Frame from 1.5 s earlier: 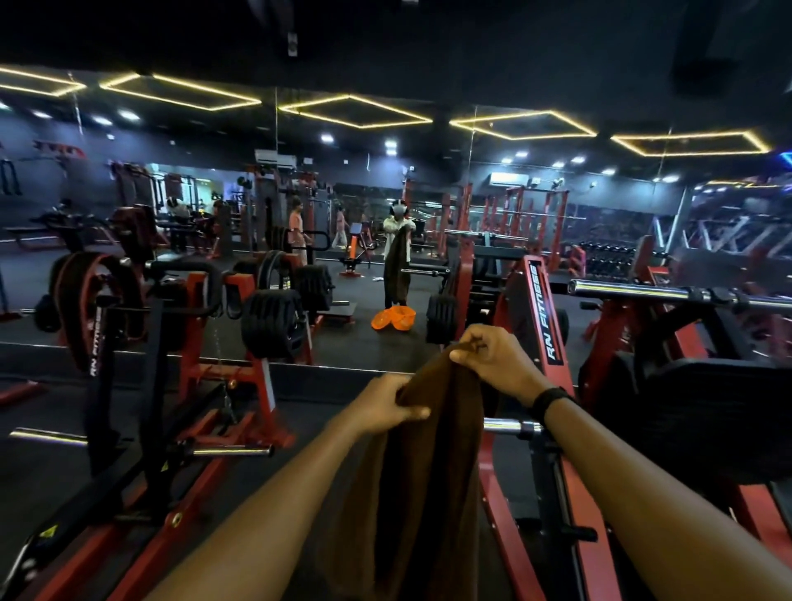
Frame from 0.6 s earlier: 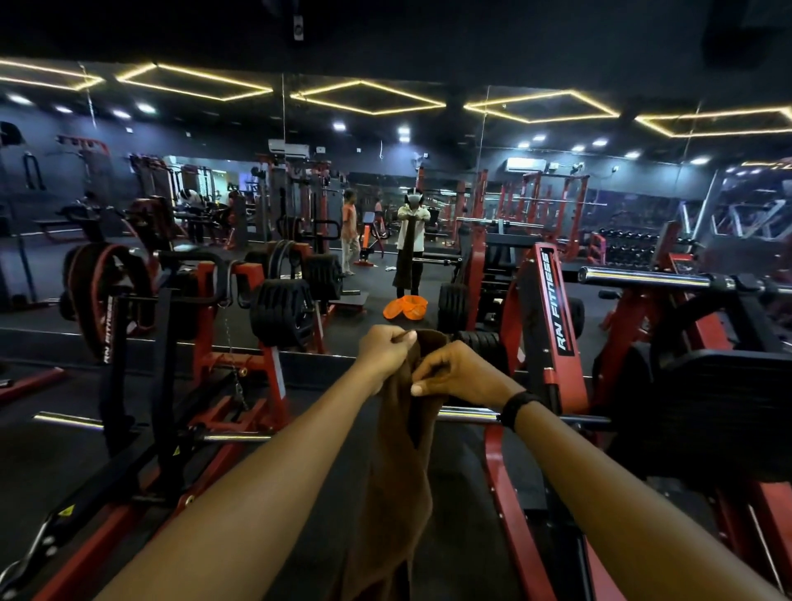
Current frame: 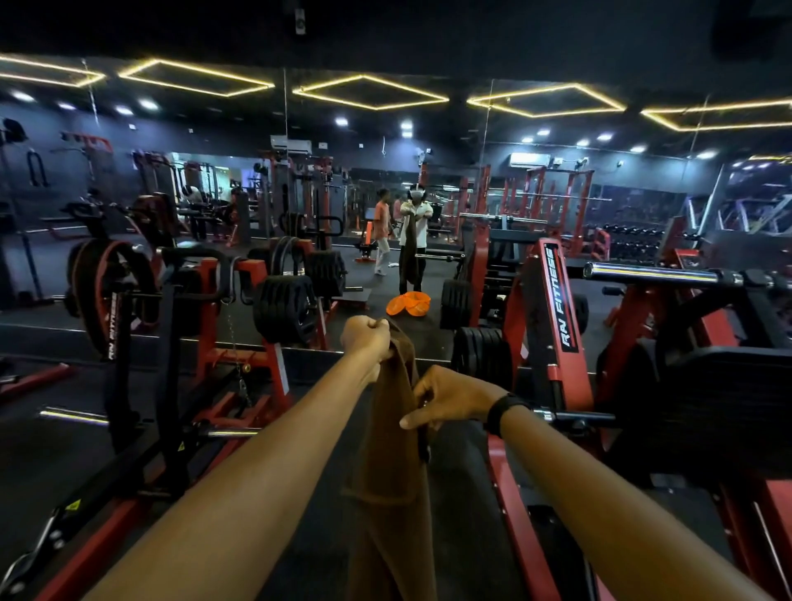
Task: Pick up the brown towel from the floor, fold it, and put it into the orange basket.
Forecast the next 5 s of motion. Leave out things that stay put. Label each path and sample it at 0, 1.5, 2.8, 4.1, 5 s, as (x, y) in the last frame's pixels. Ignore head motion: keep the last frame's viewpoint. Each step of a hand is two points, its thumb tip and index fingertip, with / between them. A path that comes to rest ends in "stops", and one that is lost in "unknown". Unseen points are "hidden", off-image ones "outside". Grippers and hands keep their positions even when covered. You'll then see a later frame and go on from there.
brown towel: (394, 468) (397, 446) (430, 488) (416, 459) (406, 457)
left hand: (380, 320)/(386, 330) (362, 319)/(379, 317) (387, 401)/(389, 391) (377, 374)/(374, 380) (375, 368)/(371, 356)
right hand: (408, 420)/(415, 420) (447, 402)/(460, 407) (484, 393)/(483, 384) (465, 367)/(458, 364) (462, 365)/(454, 359)

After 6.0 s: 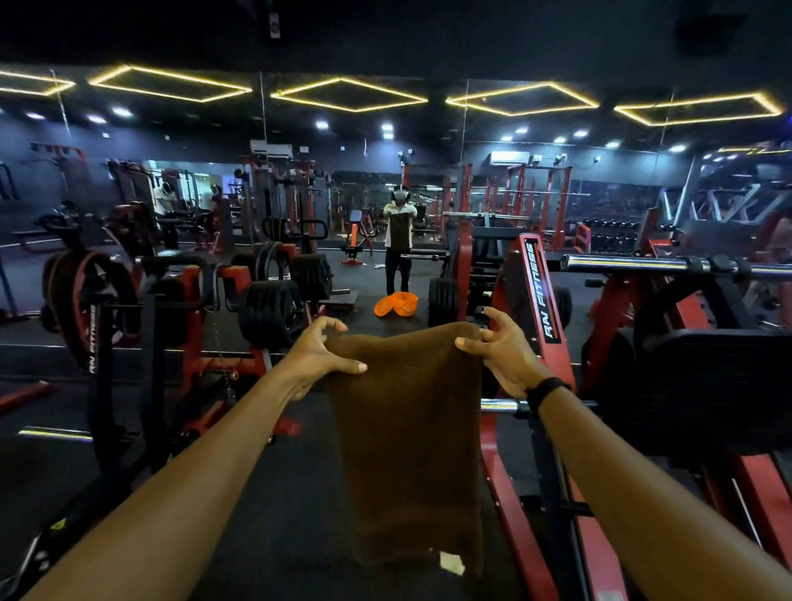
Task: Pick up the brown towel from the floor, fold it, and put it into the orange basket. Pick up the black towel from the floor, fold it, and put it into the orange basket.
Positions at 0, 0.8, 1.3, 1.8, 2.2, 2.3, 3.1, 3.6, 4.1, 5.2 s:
brown towel: (408, 440) (410, 472) (402, 375) (400, 411) (399, 372) (405, 389) (387, 456) outside outside outside
left hand: (363, 372)/(348, 334) (356, 383)/(354, 380) (359, 348)/(354, 357) (357, 385)/(354, 370) (357, 349)/(345, 337) (362, 367)/(350, 353) (347, 422)/(342, 431) outside outside (416, 469)/(401, 454)
right hand: (461, 350)/(479, 315) (464, 385)/(468, 376) (447, 349)/(444, 343) (446, 378)/(448, 369) (450, 357)/(451, 338) (447, 366)/(449, 345) (434, 437)/(439, 427) outside outside (476, 458)/(487, 444)

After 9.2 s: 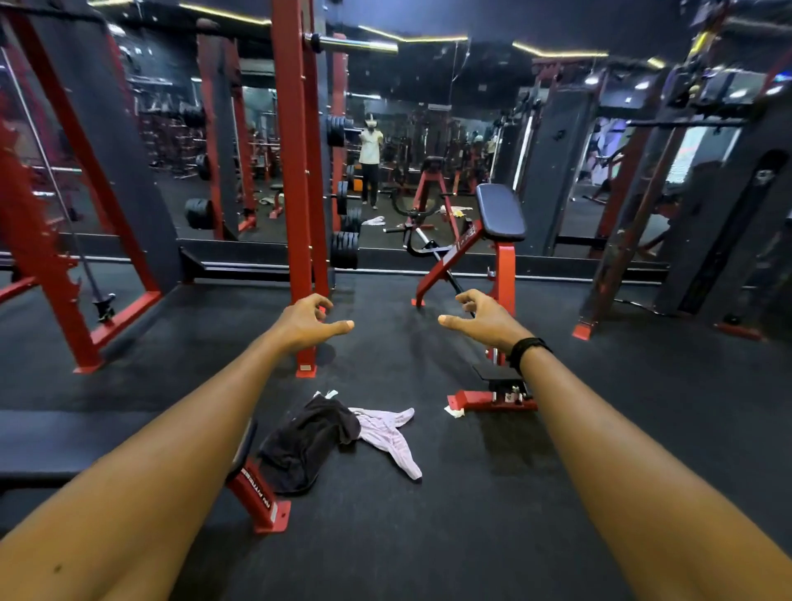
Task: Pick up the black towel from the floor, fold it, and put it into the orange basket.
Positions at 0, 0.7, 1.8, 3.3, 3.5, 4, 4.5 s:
black towel: (304, 441) (304, 441) (304, 441) (332, 310) (338, 260) (374, 190) (404, 155)
left hand: (356, 319)/(335, 305) (353, 252)/(340, 248) (329, 325)/(322, 328) (323, 290)/(316, 289) (328, 244)/(322, 243) (364, 173)/(356, 170) (430, 167)/(429, 162)
right hand: (437, 315)/(453, 298) (391, 248)/(400, 242) (351, 330)/(357, 330) (335, 286)/(339, 288) (342, 239)/(347, 241) (386, 164)/(389, 164) (463, 150)/(468, 149)

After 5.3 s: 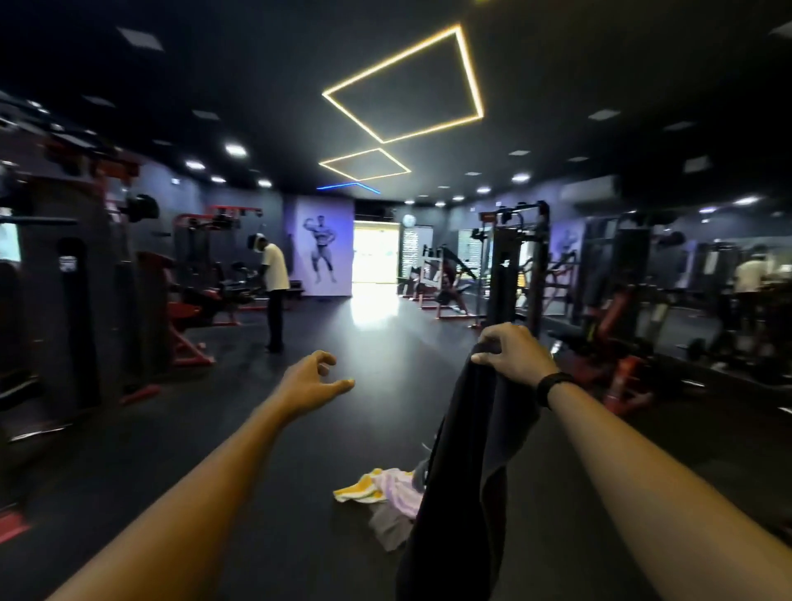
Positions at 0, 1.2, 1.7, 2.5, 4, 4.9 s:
black towel: (464, 477) outside outside outside outside outside
left hand: (353, 383)/(335, 365) outside outside outside outside outside
right hand: (470, 358)/(481, 353) outside outside outside outside outside

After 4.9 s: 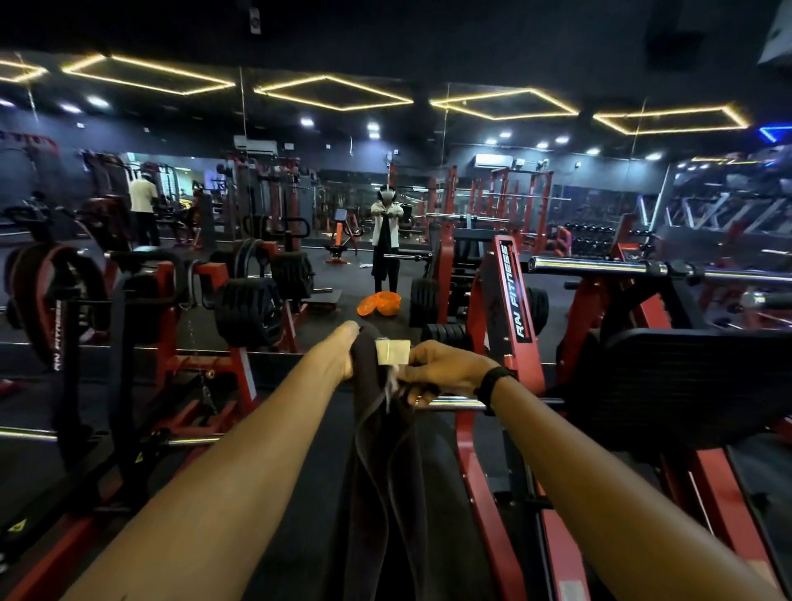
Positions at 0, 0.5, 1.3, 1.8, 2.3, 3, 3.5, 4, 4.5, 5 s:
black towel: (385, 471) (388, 465) (410, 457) (365, 456) (375, 444) (409, 463) (406, 415) (396, 445) (395, 428) (405, 418)
left hand: (364, 333)/(377, 338) (340, 336)/(337, 344) (347, 369)/(346, 364) (358, 329)/(369, 320) (343, 319)/(348, 315) (356, 369)/(354, 367) (379, 345)/(372, 348) (354, 344)/(352, 344) (351, 332)/(350, 320) (349, 328)/(325, 308)
right hand: (388, 372)/(389, 385) (399, 373)/(420, 371) (434, 370)/(436, 364) (441, 387)/(444, 371) (436, 372)/(435, 364) (465, 374)/(468, 363) (453, 323)/(451, 317) (440, 337)/(432, 336) (436, 352)/(428, 325) (452, 331)/(470, 304)

